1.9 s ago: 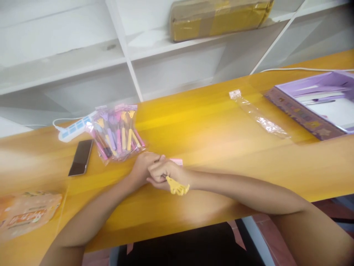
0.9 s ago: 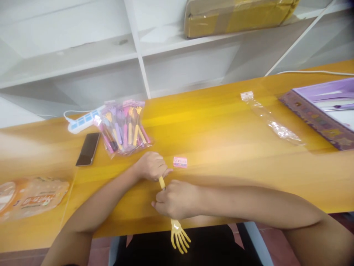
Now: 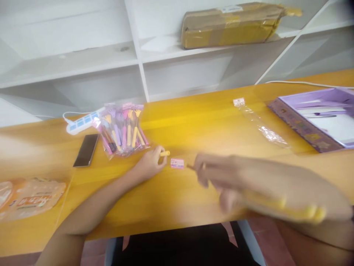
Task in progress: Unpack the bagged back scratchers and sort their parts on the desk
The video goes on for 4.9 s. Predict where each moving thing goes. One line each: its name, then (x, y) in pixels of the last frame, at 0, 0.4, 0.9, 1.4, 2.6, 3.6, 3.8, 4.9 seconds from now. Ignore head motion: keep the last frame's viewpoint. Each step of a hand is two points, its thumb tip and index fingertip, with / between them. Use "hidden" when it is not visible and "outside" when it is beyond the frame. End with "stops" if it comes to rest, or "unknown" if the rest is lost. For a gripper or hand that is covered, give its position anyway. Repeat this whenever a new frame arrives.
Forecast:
yellow hand-shaped scratcher with metal shaft: (249, 196) (235, 99) (227, 101) (230, 98) hidden (222, 109) stops
yellow handle sleeve: (165, 154) (175, 124) (179, 123) (182, 128) (181, 129) (177, 120) stops
yellow hand-shaped scratcher with metal shaft: hidden hidden hidden hidden hidden (182, 111) (189, 125) (180, 119)
clear plastic sleeve bag: hidden hidden hidden hidden hidden (176, 116) (179, 123) (172, 130)
purple paper label: hidden hidden hidden hidden hidden (192, 96) (189, 109) (197, 97)
left hand: (163, 156)/(162, 155) (173, 134)/(179, 132) (180, 135)/(182, 130) (184, 138)/(188, 134) (176, 130)/(180, 125) (168, 121)/(176, 114) (181, 128)/(187, 122) (190, 126)/(194, 114)
right hand: (209, 197)/(210, 197) (226, 93)/(232, 97) (228, 96)/(230, 96) (218, 102)/(217, 104) unknown

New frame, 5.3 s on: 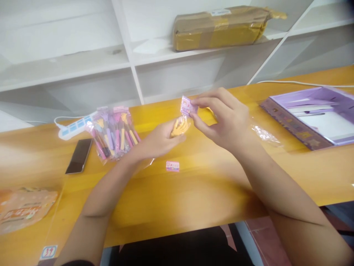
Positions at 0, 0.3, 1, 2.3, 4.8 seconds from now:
yellow hand-shaped scratcher with metal shaft: (178, 129) (180, 131) (181, 131) (159, 116) (220, 113)
clear plastic sleeve bag: (170, 135) (171, 137) (174, 135) (156, 120) (256, 131)
purple paper label: (188, 106) (190, 111) (194, 113) (173, 165) (171, 172)
left hand: (186, 135)/(189, 132) (184, 138)/(183, 139) (186, 141)/(188, 140) (169, 124)/(171, 119) (193, 136)/(188, 141)
right hand: (191, 117)/(187, 107) (196, 109)/(194, 104) (199, 110)/(195, 103) (172, 155)/(176, 155) (219, 111)/(222, 112)

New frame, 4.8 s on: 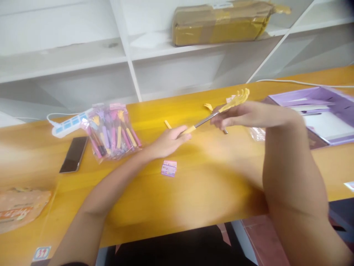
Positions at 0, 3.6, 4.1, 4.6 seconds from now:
yellow hand-shaped scratcher with metal shaft: (218, 112) (220, 119) stops
yellow handle sleeve: (189, 131) (176, 128) stops
yellow hand-shaped scratcher with metal shaft: hidden (120, 120) (120, 120) (120, 108)
clear plastic sleeve bag: hidden (119, 130) (119, 130) (120, 121)
left hand: (191, 135)/(186, 140) (159, 127)/(160, 121) (125, 120)/(116, 119) (125, 111)/(122, 115)
right hand: (218, 109)/(221, 111) (218, 115)/(222, 116) (213, 115)/(223, 119) unknown

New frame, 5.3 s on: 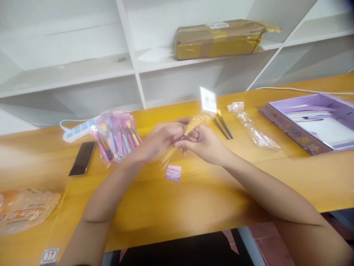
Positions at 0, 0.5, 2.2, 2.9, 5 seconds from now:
yellow hand-shaped scratcher with metal shaft: (194, 125) (174, 120) (156, 116) (182, 135) (204, 121)
yellow handle sleeve: (169, 153) (162, 160) hidden hidden (181, 137)
clear plastic sleeve bag: (185, 134) (170, 133) (158, 113) (190, 130) (272, 127)
pink paper label: (208, 100) (184, 94) (180, 154) (174, 168) (174, 168)
left hand: (189, 128)/(174, 143) (191, 127)/(181, 106) (174, 120)/(164, 107) (194, 143)/(184, 141) (189, 143)/(187, 143)
right hand: (170, 146)/(180, 139) (189, 127)/(194, 100) (179, 151)/(183, 151) (202, 123)/(193, 139) (260, 112)/(262, 107)

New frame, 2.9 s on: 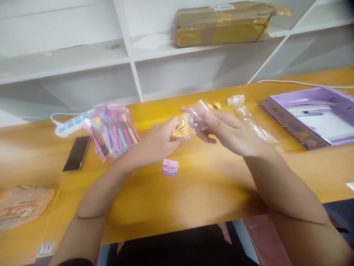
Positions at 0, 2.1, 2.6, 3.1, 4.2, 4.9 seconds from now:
yellow hand-shaped scratcher with metal shaft: (179, 130) (202, 115) stops
clear plastic sleeve bag: (187, 124) (276, 120) (263, 121) (254, 121) (258, 118) (252, 118)
left hand: (191, 138)/(181, 136) (186, 138)/(184, 138) (186, 138)/(185, 138) stops
right hand: (201, 116)/(191, 134) (260, 105)/(263, 100) unknown

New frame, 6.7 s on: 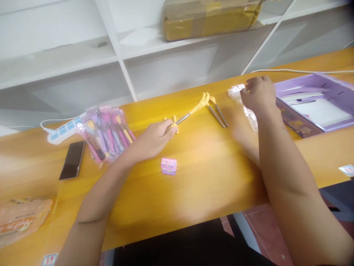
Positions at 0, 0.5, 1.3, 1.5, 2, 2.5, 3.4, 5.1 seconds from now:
yellow hand-shaped scratcher with metal shaft: (194, 110) (199, 119) (197, 129) (198, 129) (263, 95) (250, 81) hidden (233, 121)
yellow handle sleeve: (171, 127) (171, 127) (164, 122) (164, 121) (125, 97) (150, 117) (165, 125) (171, 126)
left hand: (176, 128)/(175, 137) (171, 132)/(170, 135) (158, 111)/(152, 127) (157, 109)/(151, 125) (128, 98)/(125, 107) (151, 128)/(155, 121) (166, 131)/(165, 126) unknown
right hand: (242, 89)/(244, 84) (176, 125)/(189, 133) (168, 119)/(188, 134) (170, 120)/(191, 134) (216, 98)/(247, 111) (238, 83)/(250, 87) unknown

